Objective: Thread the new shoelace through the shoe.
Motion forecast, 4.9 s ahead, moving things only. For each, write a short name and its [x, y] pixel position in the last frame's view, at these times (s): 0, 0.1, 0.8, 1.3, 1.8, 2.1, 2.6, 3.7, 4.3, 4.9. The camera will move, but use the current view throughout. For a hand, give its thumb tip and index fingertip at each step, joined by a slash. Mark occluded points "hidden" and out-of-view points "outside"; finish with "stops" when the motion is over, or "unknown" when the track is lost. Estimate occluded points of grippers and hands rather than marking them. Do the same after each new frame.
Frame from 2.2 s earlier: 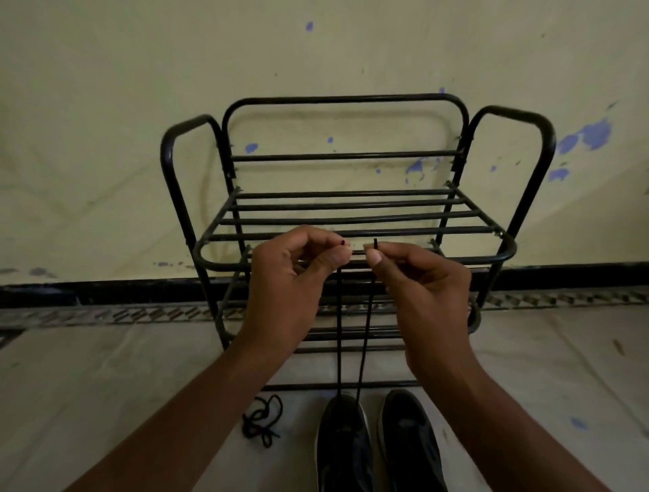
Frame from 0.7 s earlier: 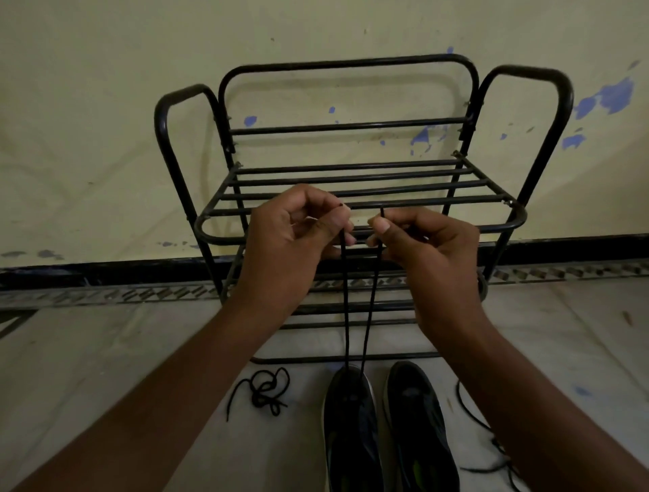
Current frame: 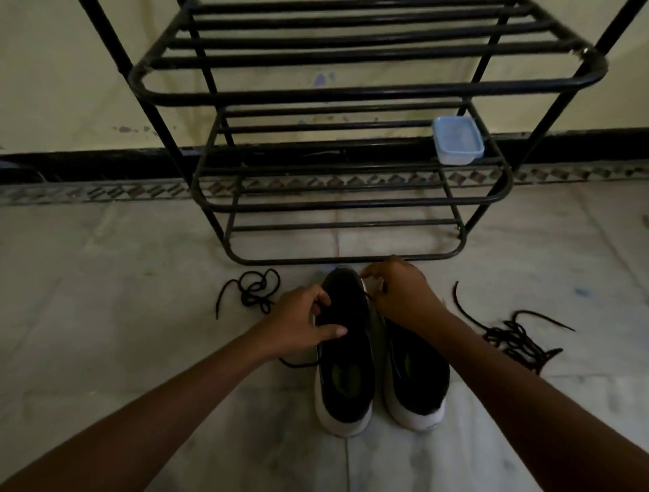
black shoelace: [330, 320] [329, 322] [343, 311] [325, 311] [312, 296] [315, 291] [318, 308] [329, 319] [333, 319] [338, 308]
black sneaker with white sole: [345, 353] [345, 353] [344, 337] [343, 346] stops
left hand: [347, 332]/[331, 307] [351, 339]/[326, 321] [367, 363]/[367, 347] [318, 294]/[316, 278] [290, 268]/[295, 273] [313, 299]/[303, 265] [311, 295]/[319, 288] [327, 313]/[332, 308] [331, 314]/[334, 311] [327, 319]/[338, 294]
right hand: [373, 294]/[360, 274] [366, 291]/[356, 267] [362, 296]/[358, 284] [360, 284]/[348, 278] [372, 236]/[363, 241] [335, 257]/[332, 256] [348, 288]/[349, 284] [348, 318]/[340, 311] [349, 315]/[339, 312] [364, 296]/[358, 297]

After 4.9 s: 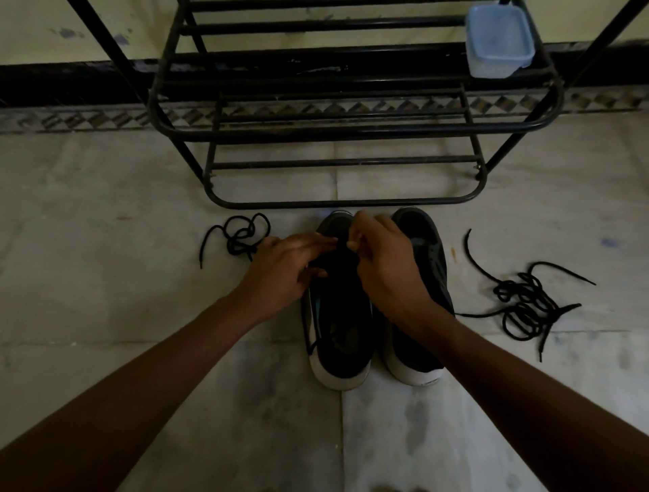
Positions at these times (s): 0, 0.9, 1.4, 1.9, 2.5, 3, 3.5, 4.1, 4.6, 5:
black shoelace: [335, 259] [362, 232] [359, 253] [341, 281] [296, 295] [320, 294] [340, 279] [316, 246] [347, 224] [350, 234]
left hand: [323, 271]/[335, 243] [320, 273]/[333, 251] [321, 275]/[333, 253] [343, 285]/[349, 282] [273, 297]/[280, 299] [278, 320]/[280, 327] [356, 243]/[358, 234] [294, 220]/[301, 230] [345, 271]/[344, 271] [342, 270]/[348, 265]
right hand: [365, 246]/[358, 247] [391, 204]/[385, 211] [375, 242]/[376, 248] [341, 270]/[346, 278] [364, 326]/[336, 302] [385, 259]/[372, 261] [384, 223]/[386, 209] [431, 232]/[431, 230] [382, 237]/[378, 236] [368, 257]/[368, 242]

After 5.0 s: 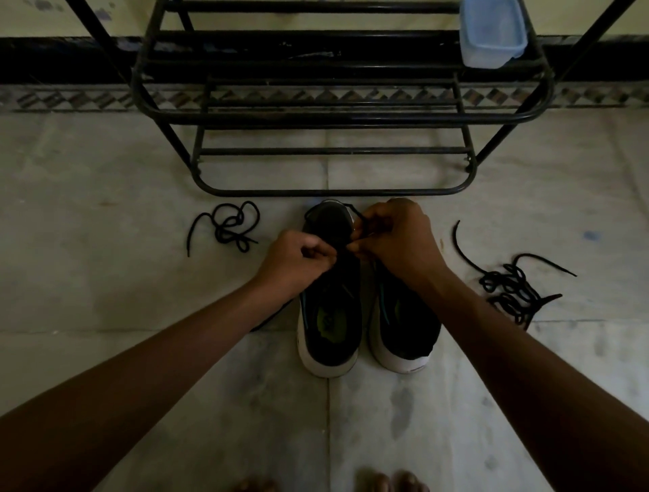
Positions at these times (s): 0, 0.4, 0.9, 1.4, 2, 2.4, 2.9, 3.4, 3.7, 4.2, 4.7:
black shoelace: [340, 223] [336, 234] [335, 242] [313, 240] [305, 241] [310, 237] [318, 220] [319, 219] [326, 231] [312, 241] [300, 263]
black sneaker with white sole: [330, 290] [330, 291] [329, 291] [319, 290] stops
left hand: [331, 259]/[337, 255] [338, 261]/[336, 255] [334, 260]/[337, 256] [294, 236]/[291, 234] [293, 224]/[291, 221] [291, 214]/[294, 215] [312, 219]/[306, 197] [311, 216]/[307, 193] [303, 223]/[307, 203] [290, 222]/[294, 229] [299, 243]/[294, 261]
right hand: [357, 246]/[358, 231] [350, 245]/[348, 233] [353, 248]/[345, 241] [339, 266]/[339, 245] [325, 306]/[320, 281] [333, 307]/[333, 255] [334, 308]/[337, 252] [330, 311]/[339, 251] [331, 310]/[340, 250] [346, 301]/[339, 253] [347, 302]/[337, 255]

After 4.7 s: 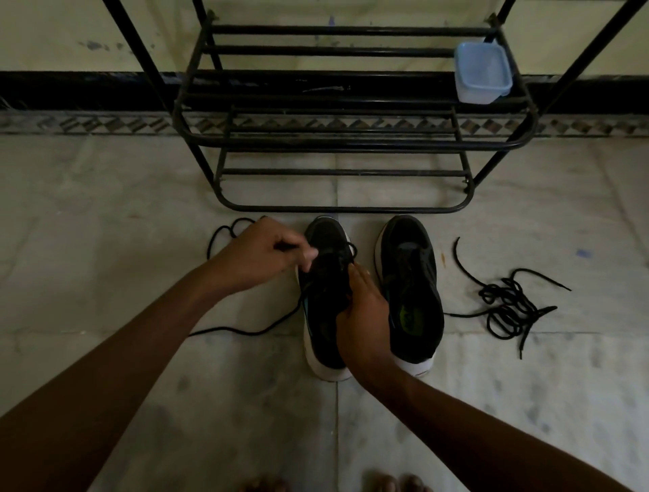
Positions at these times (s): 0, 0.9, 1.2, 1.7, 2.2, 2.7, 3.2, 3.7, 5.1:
black shoelace: [314, 269] [301, 322] [306, 302] [309, 296] [305, 257] [314, 240] [324, 227] [341, 218] [353, 250]
left hand: [314, 251]/[309, 266] [318, 347]/[326, 357] [291, 290]/[301, 283] [297, 290]/[303, 285] [280, 257]/[286, 261] [297, 213]/[307, 203] [329, 197]/[330, 190] [333, 206]/[331, 196] [325, 257]/[322, 258]
right hand: [355, 308]/[347, 265] [344, 300]/[334, 291] [346, 303]/[336, 287] [333, 294]/[336, 290] [343, 246]/[352, 251] [326, 254]/[324, 255] [331, 251]/[330, 241] [365, 228]/[357, 230] [371, 261]/[360, 258]

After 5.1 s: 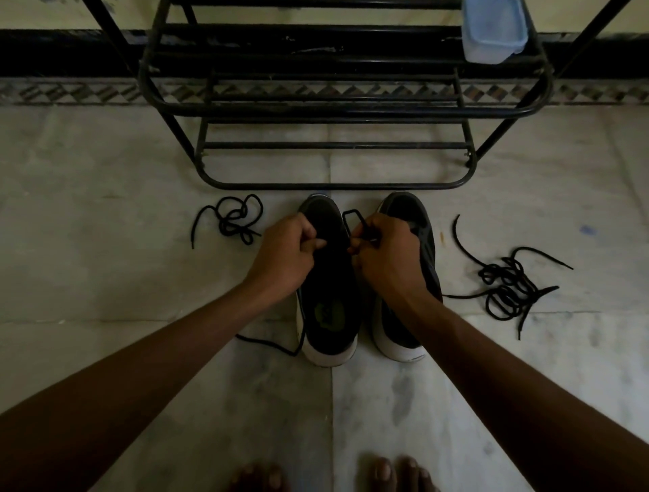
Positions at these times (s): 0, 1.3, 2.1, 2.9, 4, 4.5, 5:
black shoelace: [347, 231] [339, 242] [337, 243] [310, 259] [306, 310] [309, 302] [312, 219]
left hand: [317, 239]/[314, 240] [328, 255]/[333, 247] [327, 255]/[330, 257] [295, 237]/[296, 241] [320, 298]/[331, 304] [315, 312]/[302, 317] [281, 207]/[289, 210]
right hand: [366, 243]/[355, 240] [352, 248]/[342, 250] [345, 244]/[337, 244] [351, 285]/[357, 235] [355, 251]/[335, 243] [354, 272]/[334, 260] [344, 234]/[336, 230]

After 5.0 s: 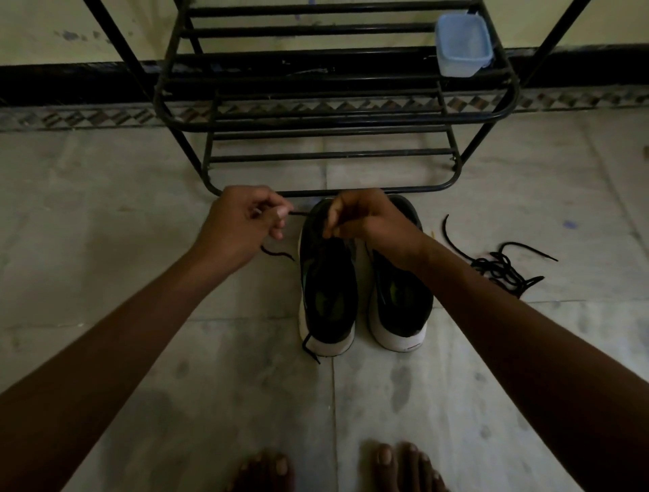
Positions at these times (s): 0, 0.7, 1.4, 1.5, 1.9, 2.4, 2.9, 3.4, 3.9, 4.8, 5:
black shoelace: [309, 218] [299, 204] [303, 226] [303, 227] [307, 234] [308, 236] [309, 237] [314, 246] [331, 236] [346, 244] [337, 255]
left hand: [281, 208]/[288, 211] [263, 235]/[264, 238] [304, 245]/[304, 249] [304, 241]/[307, 244] [309, 247]/[315, 244] [312, 242]/[319, 246] [312, 251]/[317, 247] [320, 260]/[318, 247] [328, 266]/[317, 248] stops
right hand: [339, 231]/[332, 227] [337, 214]/[331, 196] [335, 261]/[336, 252] [332, 266]/[333, 250] [328, 261]/[327, 247] [332, 256]/[325, 249] [331, 253]/[326, 254] [336, 255]/[329, 248] [358, 203]/[351, 203] [355, 182]/[360, 194] [348, 238]/[350, 230]

